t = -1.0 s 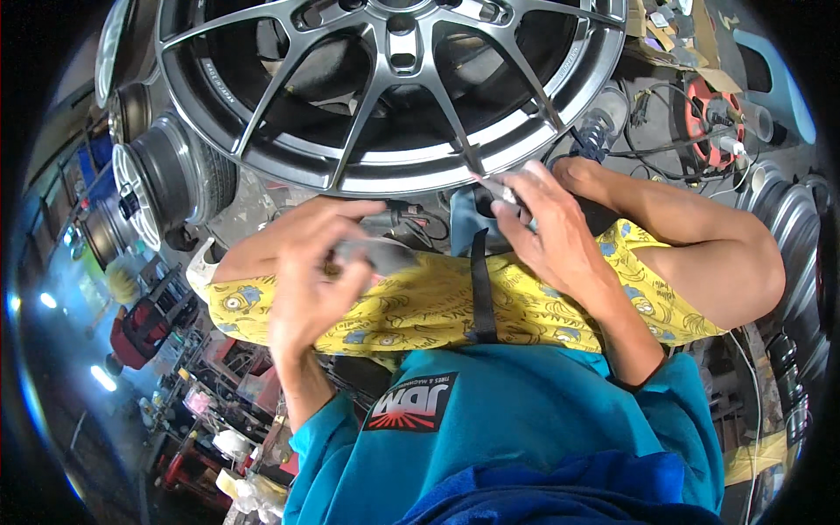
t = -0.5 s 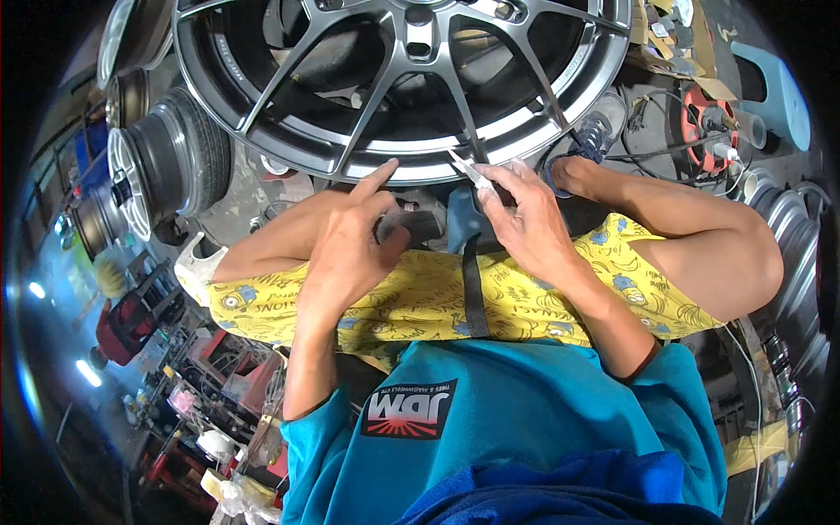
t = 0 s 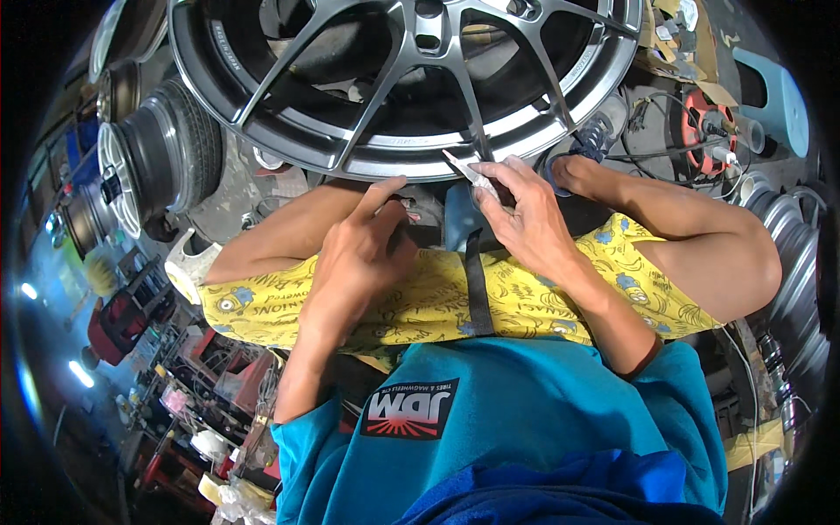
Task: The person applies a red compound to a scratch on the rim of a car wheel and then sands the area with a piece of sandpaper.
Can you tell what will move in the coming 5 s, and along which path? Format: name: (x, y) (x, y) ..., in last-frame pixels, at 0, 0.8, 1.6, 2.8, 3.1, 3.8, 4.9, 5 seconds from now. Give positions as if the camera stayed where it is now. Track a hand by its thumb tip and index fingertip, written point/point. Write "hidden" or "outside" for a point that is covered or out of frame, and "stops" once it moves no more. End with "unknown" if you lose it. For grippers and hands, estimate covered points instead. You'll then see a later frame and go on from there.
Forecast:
small metal applicator blade: (467, 172) (463, 171) (443, 173) (441, 174) (441, 174) (452, 154) (495, 165) (521, 159)
gray sandpaper piece with red compound: (398, 236) hidden (422, 245) (426, 244) (426, 244) (279, 225) (133, 237) (172, 209)
left hand: (397, 243)/(395, 223) (403, 232)/(403, 214) (406, 254)/(405, 230) (405, 253)/(402, 229) (406, 252)/(404, 228) (253, 228)/(258, 219) (146, 258)/(147, 250) (183, 229)/(183, 222)
right hand: (484, 195)/(479, 169) (480, 193)/(476, 169) (464, 191)/(448, 165) (464, 189)/(447, 165) (465, 187)/(450, 164) (429, 170)/(422, 170) (466, 183)/(471, 182) (490, 178)/(495, 175)

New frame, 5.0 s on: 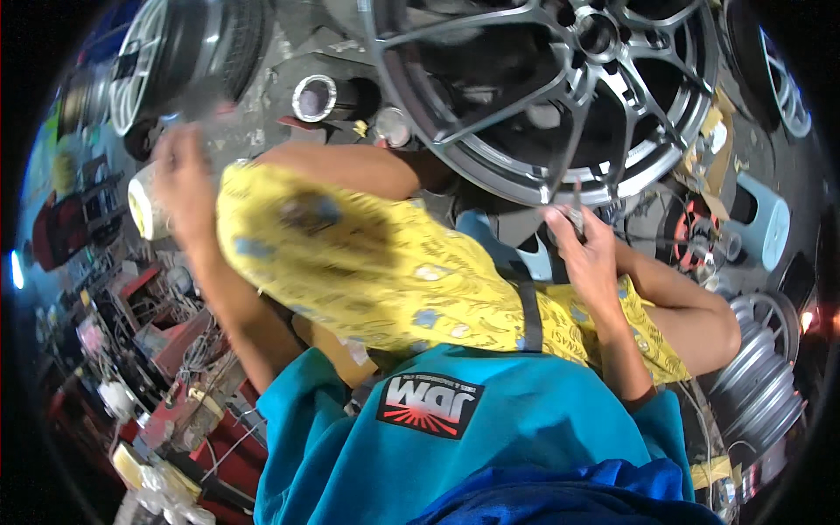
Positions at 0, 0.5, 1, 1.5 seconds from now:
small metal applicator blade: (576, 210) (570, 235) (563, 259) (593, 254)
left hand: (203, 131)/(203, 125) (356, 153)/(351, 156) (335, 158)/(332, 164) (283, 165)/(282, 175)
right hand: (548, 215)/(545, 215) (572, 229)/(574, 231) (551, 260)/(557, 254) (582, 253)/(588, 250)

